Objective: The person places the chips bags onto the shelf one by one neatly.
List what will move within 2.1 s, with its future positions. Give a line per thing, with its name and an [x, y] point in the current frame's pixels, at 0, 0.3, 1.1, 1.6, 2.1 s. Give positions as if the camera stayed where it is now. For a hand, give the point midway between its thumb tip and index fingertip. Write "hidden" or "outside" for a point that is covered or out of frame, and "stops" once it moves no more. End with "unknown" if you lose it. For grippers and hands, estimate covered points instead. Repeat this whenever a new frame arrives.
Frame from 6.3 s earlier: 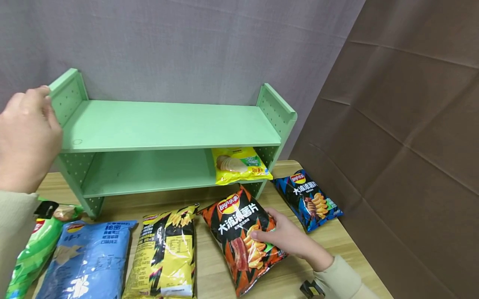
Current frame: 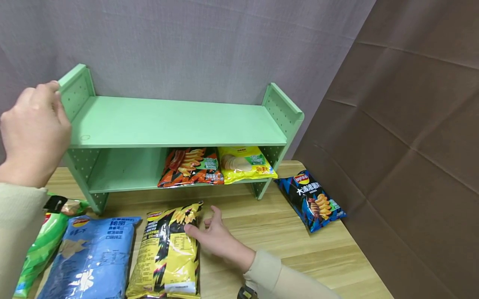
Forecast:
yellow and black chips bag: [168, 251] [168, 251] [181, 247] [195, 243] [209, 245]
right hand: [209, 214] [202, 223] [206, 221] [216, 223] [222, 225]

